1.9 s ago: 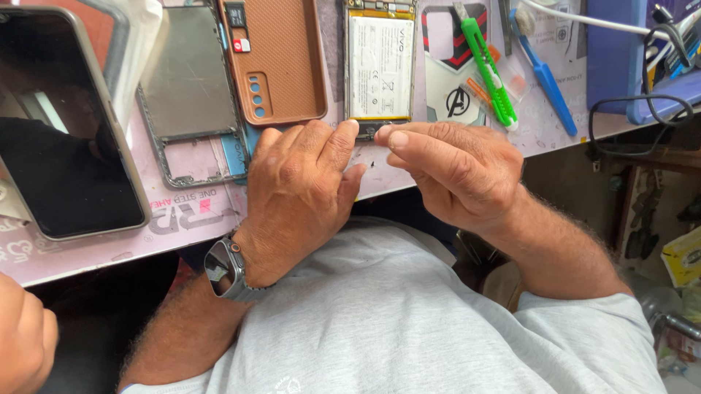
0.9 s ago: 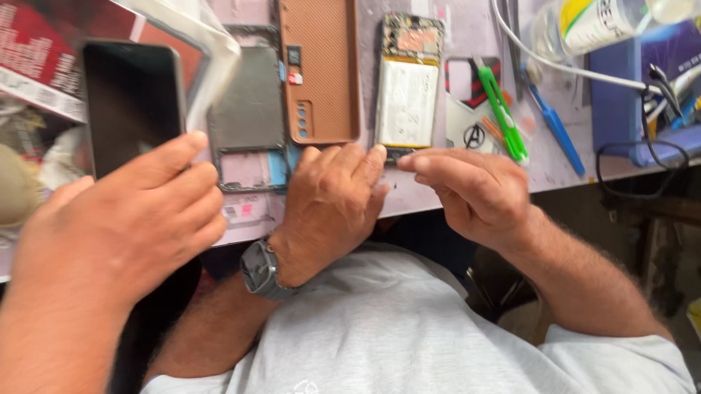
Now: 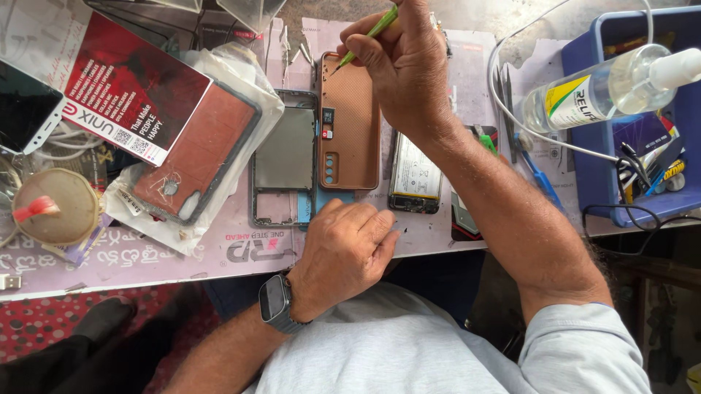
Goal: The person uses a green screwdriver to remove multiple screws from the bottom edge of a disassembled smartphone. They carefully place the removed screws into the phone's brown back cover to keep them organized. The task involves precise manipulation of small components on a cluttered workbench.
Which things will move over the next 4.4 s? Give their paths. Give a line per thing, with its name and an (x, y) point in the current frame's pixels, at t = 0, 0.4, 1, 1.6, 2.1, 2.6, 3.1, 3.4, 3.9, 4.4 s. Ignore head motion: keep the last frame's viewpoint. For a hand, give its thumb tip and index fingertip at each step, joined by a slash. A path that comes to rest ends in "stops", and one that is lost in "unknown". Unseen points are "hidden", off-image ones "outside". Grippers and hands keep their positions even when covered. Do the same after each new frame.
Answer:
green precision screwdriver: (370, 33) (367, 38) (437, 115) (473, 141) (501, 182) (497, 179) (486, 193) (468, 199) (434, 186) (445, 187)
left hand: (397, 233)/(388, 228) (397, 232)/(389, 227) (372, 173)/(370, 156) (401, 181)/(393, 181) (418, 195)/(408, 192) (418, 194)/(409, 194) (388, 213)/(387, 189) (380, 222)/(377, 203) (379, 211)/(372, 201) (385, 210)/(375, 199)
right hand: (353, 39)/outside (348, 41)/outside (424, 118)/(448, 72) (471, 142)/(498, 92) (482, 188)/(534, 140) (478, 185)/(527, 138) (472, 199)/(514, 159) (454, 205)/(487, 168) (411, 193)/(437, 159) (426, 193)/(458, 156)

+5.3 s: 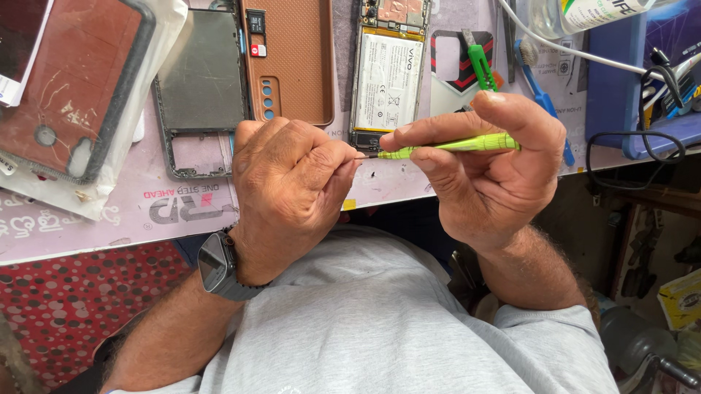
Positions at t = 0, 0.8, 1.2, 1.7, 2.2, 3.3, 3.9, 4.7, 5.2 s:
green precision screwdriver: (444, 147) (454, 149) (455, 146) (450, 145) (446, 144) (393, 152) (390, 151) (377, 154) (363, 150)
left hand: (361, 157)/(354, 155) (368, 158)/(359, 159) (370, 156)/(358, 158) (369, 158)/(360, 158) (369, 160)/(352, 148) (340, 176)/(332, 148) (340, 170)/(332, 151) (341, 181)/(335, 152) (343, 179)/(337, 148)
right hand: (428, 155)/(487, 92) (436, 158)/(496, 98) (434, 156)/(496, 94) (430, 152)/(489, 96) (429, 153)/(484, 96) (373, 163)/(394, 116) (367, 158)/(389, 115) (367, 175)/(380, 130) (365, 166)/(365, 133)

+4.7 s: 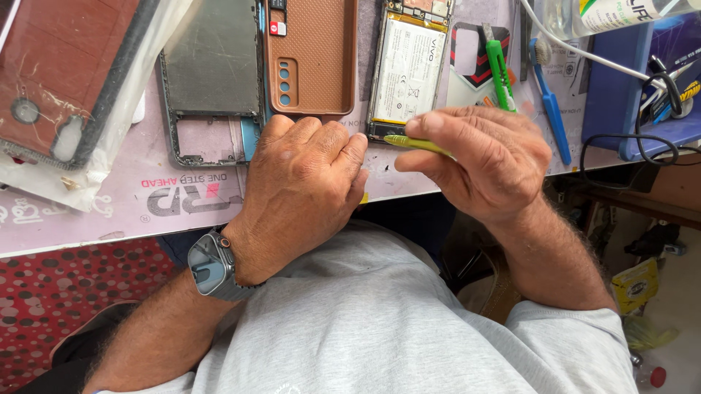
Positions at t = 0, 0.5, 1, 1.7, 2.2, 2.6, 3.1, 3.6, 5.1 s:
green precision screwdriver: (418, 144) (407, 139) hidden hidden (394, 144) hidden hidden hidden hidden
left hand: (365, 172)/(361, 142) (367, 170)/(363, 138) (371, 172)/(370, 136) (398, 94)/(404, 86) (386, 85)/(388, 86) (383, 64)/(387, 74) (401, 59)/(406, 56) (403, 54)/(408, 48) (402, 64)/(409, 64)
right hand: (402, 166)/(426, 120) (405, 156)/(415, 122) (415, 151)/(413, 127) (415, 151)/(415, 134) (421, 164)/(409, 150) (435, 147)/(455, 137) (458, 157)/(454, 142) (431, 147)/(428, 133) (450, 159)/(452, 160)

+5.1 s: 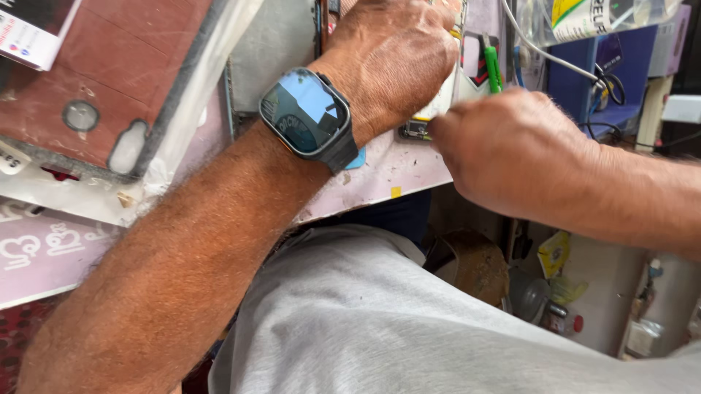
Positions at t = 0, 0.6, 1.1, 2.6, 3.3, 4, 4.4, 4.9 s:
green precision screwdriver: hidden hidden hidden (519, 151) (543, 134) (544, 51) outside outside
left hand: (420, 61)/(425, 61) (425, 51)/(435, 49) (420, 53)/(425, 53) (434, 150)/(437, 126) (392, 149)/(403, 149) (426, 170)/(419, 172) (429, 178)/(420, 180) (424, 179)/(420, 179)
right hand: (468, 148)/(468, 149) (460, 143)/(453, 127) (457, 140)/(466, 129) (512, 152)/(517, 123) (521, 135)/(556, 115) (506, 65)/outside outside outside

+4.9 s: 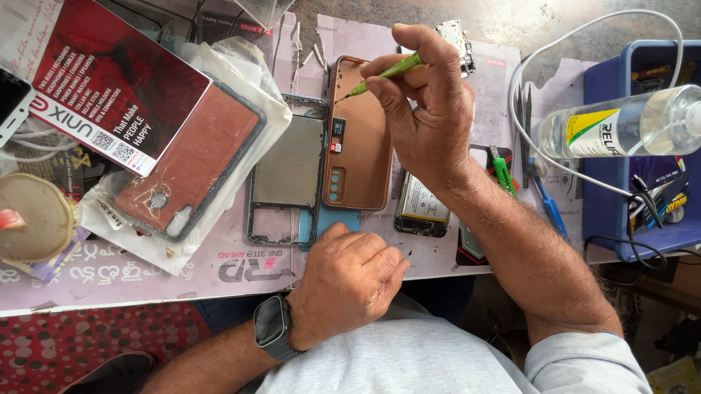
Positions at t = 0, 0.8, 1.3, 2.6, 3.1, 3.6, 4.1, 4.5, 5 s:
green precision screwdriver: (383, 76) (458, 175) (504, 199) (496, 247) (494, 245) (484, 217) (488, 216) (481, 216) (477, 213)
left hand: (403, 266)/(395, 266) (388, 216)/(381, 206) (395, 227)/(390, 227) (423, 252)/(417, 250) (424, 248)/(419, 247) (434, 245)/(426, 244) (446, 241)/(438, 241) (441, 237)/(433, 236) (442, 237)/(433, 237)
right hand: (375, 81)/(405, 41) (452, 182)/(488, 132) (503, 199)/(548, 161) (494, 253)/(543, 225) (492, 250)/(538, 220) (504, 216)/(512, 188) (503, 220)/(520, 191) (500, 218)/(507, 190) (494, 212)/(503, 185)

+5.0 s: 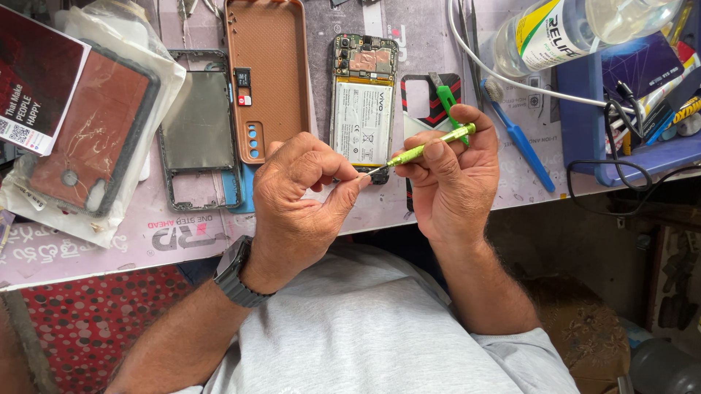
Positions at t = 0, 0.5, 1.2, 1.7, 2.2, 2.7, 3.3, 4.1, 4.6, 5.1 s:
green precision screwdriver: (425, 148) (428, 151) (434, 165) (421, 195) (401, 193) (399, 194) (382, 191) (384, 183) (365, 178) (373, 180)
left hand: (369, 180)/(352, 181) (368, 179)/(354, 182) (358, 177)/(349, 165) (338, 205)/(335, 178) (337, 202)/(334, 175) (339, 204)/(335, 175) (336, 201)/(335, 176) (341, 199)/(337, 171) stops
right hand: (440, 143)/(456, 109) (437, 149)/(459, 119) (429, 169)/(476, 138) (417, 203)/(444, 174) (400, 199)/(419, 175) (397, 200)/(416, 177) (384, 214)/(394, 184) (396, 190)/(389, 167) (384, 186)/(377, 171) (383, 194)/(383, 172)

